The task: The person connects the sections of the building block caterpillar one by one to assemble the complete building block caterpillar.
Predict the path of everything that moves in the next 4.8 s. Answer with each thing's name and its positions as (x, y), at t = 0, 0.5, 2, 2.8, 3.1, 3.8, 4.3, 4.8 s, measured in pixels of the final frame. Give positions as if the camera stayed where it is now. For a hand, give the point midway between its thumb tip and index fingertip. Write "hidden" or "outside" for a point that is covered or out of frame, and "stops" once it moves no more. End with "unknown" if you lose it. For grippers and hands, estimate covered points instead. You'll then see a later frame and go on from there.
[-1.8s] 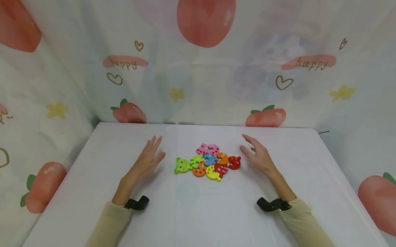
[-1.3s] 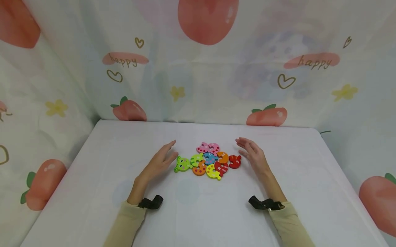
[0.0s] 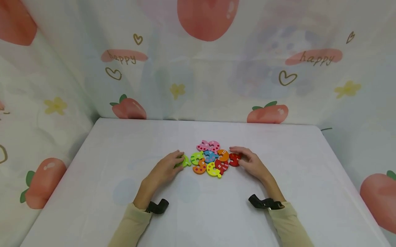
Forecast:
green caterpillar head block: (183, 161) (174, 154) (167, 145) stops
red caterpillar body block: (235, 160) (235, 159) (236, 159) (235, 157) (235, 157) (235, 157) (240, 153) (241, 151)
left hand: (192, 163) (182, 155) (175, 144) stops

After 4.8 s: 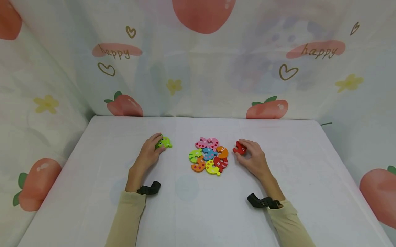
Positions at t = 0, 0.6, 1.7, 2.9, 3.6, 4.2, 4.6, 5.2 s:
green caterpillar head block: (165, 143) (164, 142) hidden (162, 141) (161, 140) (157, 140) stops
red caterpillar body block: (240, 148) (240, 147) (174, 145) (170, 143) (171, 144) (166, 145) stops
right hand: (243, 148) (243, 146) (177, 145) (175, 144) (176, 144) (220, 135) (232, 135) (230, 138)

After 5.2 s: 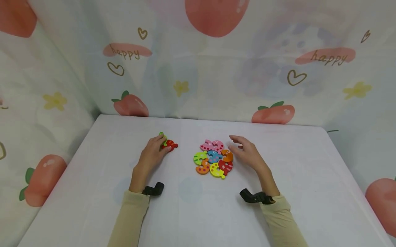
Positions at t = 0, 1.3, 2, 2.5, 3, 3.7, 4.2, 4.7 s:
orange block with red dots: (203, 169) (203, 169) (203, 169) (203, 169) (203, 169) (203, 169) (201, 173) (195, 180)

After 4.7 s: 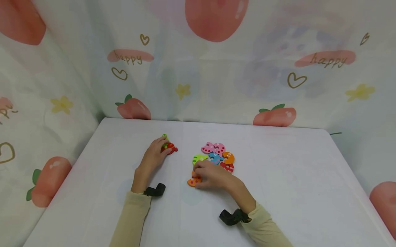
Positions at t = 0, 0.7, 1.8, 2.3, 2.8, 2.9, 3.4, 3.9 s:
orange block with red dots: (195, 181) (190, 176) (176, 148) stops
right hand: (202, 183) (196, 180) (180, 150) (179, 149) (199, 142) (208, 141) (234, 137) (231, 139)

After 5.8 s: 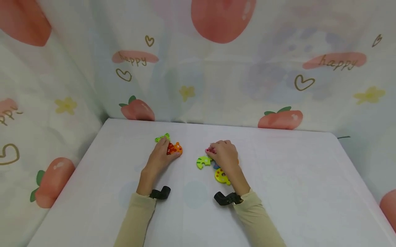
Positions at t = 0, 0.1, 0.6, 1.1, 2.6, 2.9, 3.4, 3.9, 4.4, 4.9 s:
pink dotted caterpillar block: (210, 150) (211, 148) (210, 149) (209, 147) (206, 147) (206, 148) (206, 147) (205, 147) (205, 147) (184, 141)
right hand: (215, 152) (217, 151) (214, 150) (213, 150) (211, 148) (211, 148) (210, 148) (210, 148) (209, 147) (190, 141)

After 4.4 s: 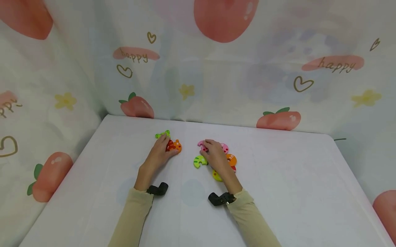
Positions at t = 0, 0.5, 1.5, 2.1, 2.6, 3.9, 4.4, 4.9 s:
pink dotted caterpillar block: (204, 145) (183, 140) stops
right hand: (208, 146) (189, 140) (188, 139) (224, 147) (240, 142) (220, 154) (211, 165) (211, 165)

